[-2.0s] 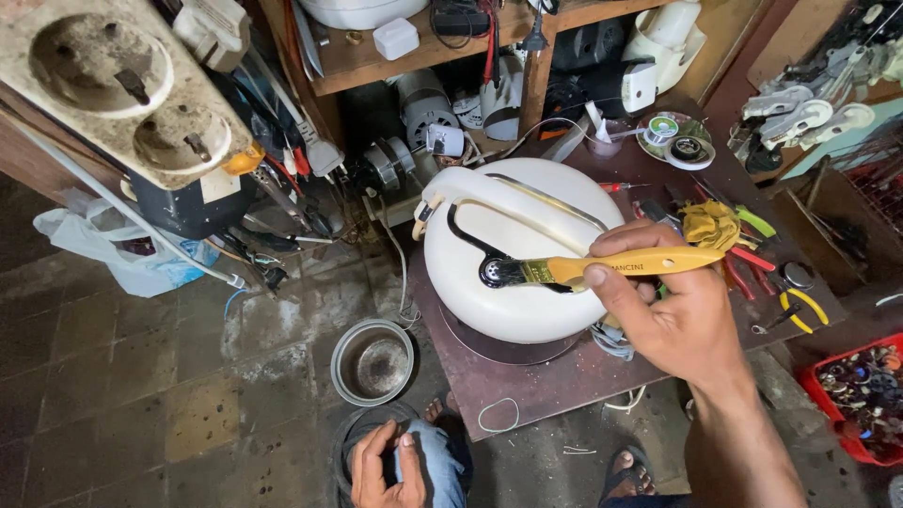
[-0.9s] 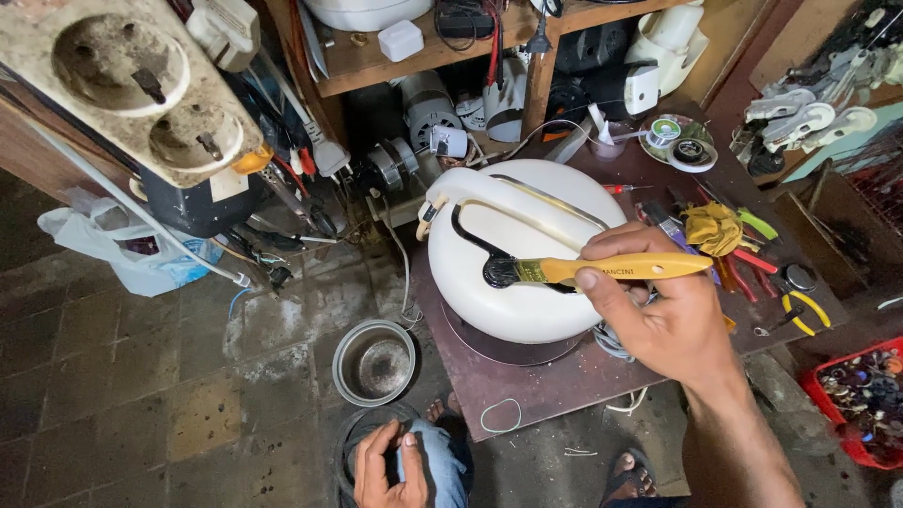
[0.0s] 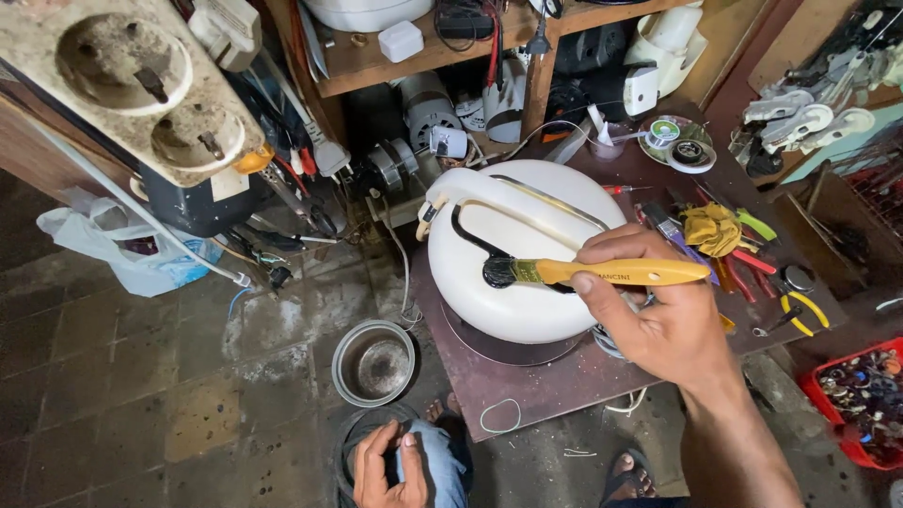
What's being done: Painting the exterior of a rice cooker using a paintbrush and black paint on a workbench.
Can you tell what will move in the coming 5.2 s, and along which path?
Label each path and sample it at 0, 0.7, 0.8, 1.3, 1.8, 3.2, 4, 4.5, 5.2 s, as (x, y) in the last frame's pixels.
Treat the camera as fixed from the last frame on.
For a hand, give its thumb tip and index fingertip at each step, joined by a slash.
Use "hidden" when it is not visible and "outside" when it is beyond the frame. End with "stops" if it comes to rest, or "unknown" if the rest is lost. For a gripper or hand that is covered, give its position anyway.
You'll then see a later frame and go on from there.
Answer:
yellow-handled paintbrush: (598, 271) (581, 263) (584, 268) (599, 274) (619, 263) (631, 263) (608, 252) (547, 229) (537, 225)
right hand: (582, 284)/(588, 262) (566, 277)/(572, 253) (570, 281)/(573, 258) (587, 288)/(591, 266) (607, 277)/(614, 253) (617, 276)/(624, 249) (597, 261)/(612, 239) (538, 241)/(544, 221) (530, 237)/(536, 219)

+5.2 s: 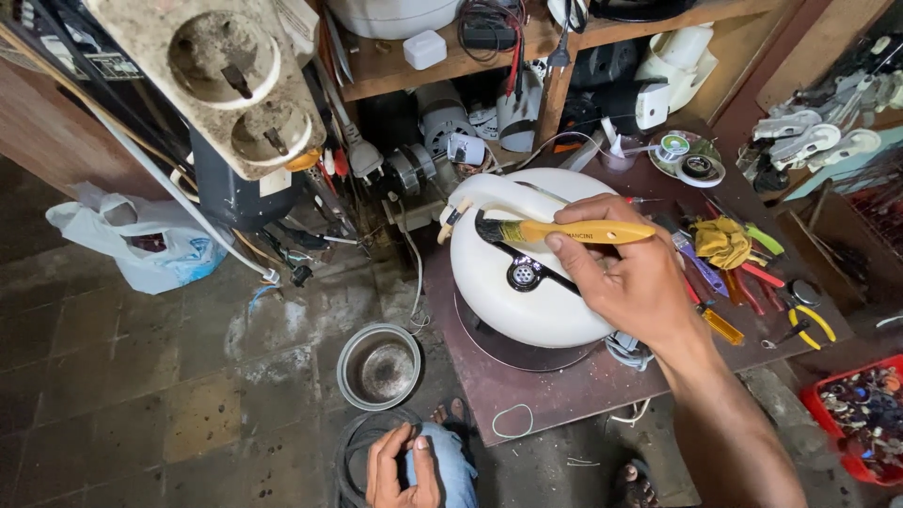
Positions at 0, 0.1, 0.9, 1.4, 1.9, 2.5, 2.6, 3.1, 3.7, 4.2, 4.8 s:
yellow-handled paintbrush: (566, 231) (564, 232) (572, 236) (580, 241) (586, 240) (570, 235) (571, 235) (576, 239) (588, 246) (597, 250) (607, 253)
right hand: (559, 243)/(565, 225) (557, 243)/(562, 227) (566, 249)/(571, 227) (572, 254)/(578, 234) (574, 252)/(584, 230) (563, 248)/(568, 227) (564, 248)/(570, 227) (570, 251)/(575, 231) (579, 258)/(585, 236) (588, 264)/(594, 241) (594, 266)/(602, 242)

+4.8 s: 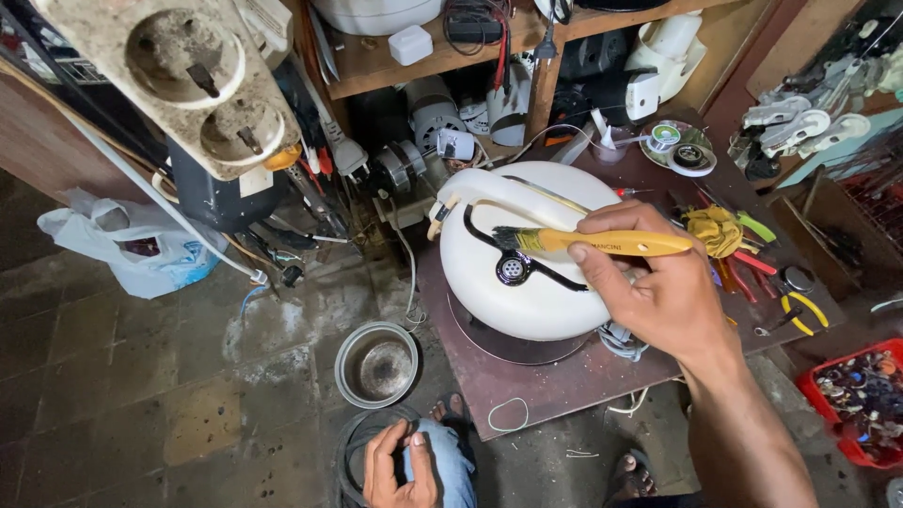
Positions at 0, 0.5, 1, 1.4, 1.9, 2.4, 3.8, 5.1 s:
yellow-handled paintbrush: (593, 243) (567, 232) (594, 232) (721, 289) (714, 296) (719, 299) (830, 368) outside
left hand: (419, 438)/(406, 428) (418, 440)/(405, 428) (417, 439)/(404, 428) (417, 440)/(405, 427) (418, 441)/(403, 429) (418, 443)/(403, 429) (429, 406)/(416, 389) (630, 233)/(549, 231)
right hand: (580, 257)/(587, 232) (559, 244)/(565, 222) (583, 247)/(589, 223) (710, 296)/(725, 280) (702, 304)/(706, 284) (707, 309)/(714, 287) (826, 374)/(871, 364) outside

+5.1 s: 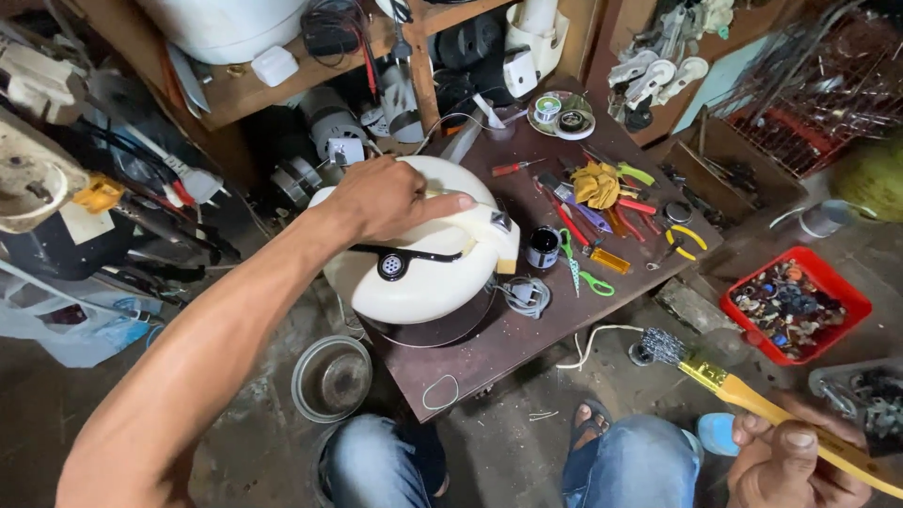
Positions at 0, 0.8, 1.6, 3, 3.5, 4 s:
yellow-handled paintbrush: (773, 412) (752, 396) (621, 260) (404, 132) (402, 135) (404, 141)
white rice cooker: (412, 247) (395, 255) (374, 258) (354, 250) stops
left hand: (466, 209)/(408, 223) (373, 181)/(365, 203) (337, 211)/(335, 197) (270, 363)/(257, 363) stops
right hand: (799, 431)/(797, 422) (775, 412)/(768, 388) (627, 270)/(637, 244) (397, 142)/(400, 138) (397, 142)/(398, 140) (397, 148)/(401, 146)

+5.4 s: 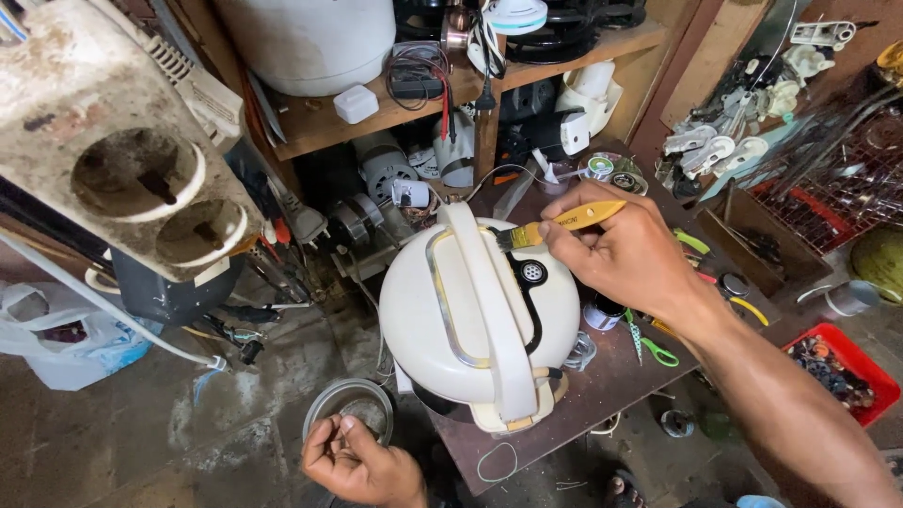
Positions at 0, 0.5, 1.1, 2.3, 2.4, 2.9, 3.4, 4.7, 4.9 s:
yellow-handled paintbrush: (560, 224) (569, 240) (573, 237) (578, 256) (579, 259) (582, 258) (586, 270) (625, 212) (649, 209)
left hand: (346, 424)/(329, 423) (346, 425)/(331, 424) (347, 423)/(332, 423) (349, 425)/(334, 424) (349, 425)/(334, 424) (349, 426)/(334, 425) (348, 426)/(333, 426) (374, 414)/(359, 412) (461, 294)/(445, 293)
right hand: (552, 234)/(553, 230) (561, 247)/(561, 242) (567, 244)/(564, 234) (568, 267)/(568, 258) (571, 269)/(570, 262) (572, 266)/(572, 258) (574, 280)/(576, 274) (614, 216)/(618, 202) (645, 212)/(651, 199)

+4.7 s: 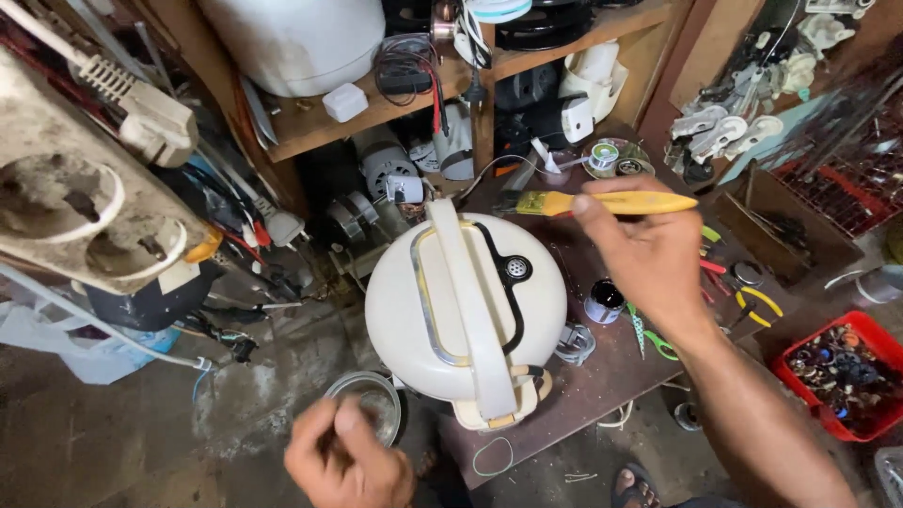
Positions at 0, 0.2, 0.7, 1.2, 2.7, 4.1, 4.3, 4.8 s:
yellow-handled paintbrush: (595, 203) (621, 200) (652, 215) (645, 237) (571, 257) stops
left hand: (348, 412)/(332, 410) (426, 294)/(413, 291) (482, 259)/(449, 278) (499, 278)/(469, 269) (295, 339)/(310, 352) stops
right hand: (584, 208)/(589, 193) (617, 203)/(624, 189) (644, 217)/(649, 197) (638, 241)/(643, 226) (561, 268)/(573, 246) stops

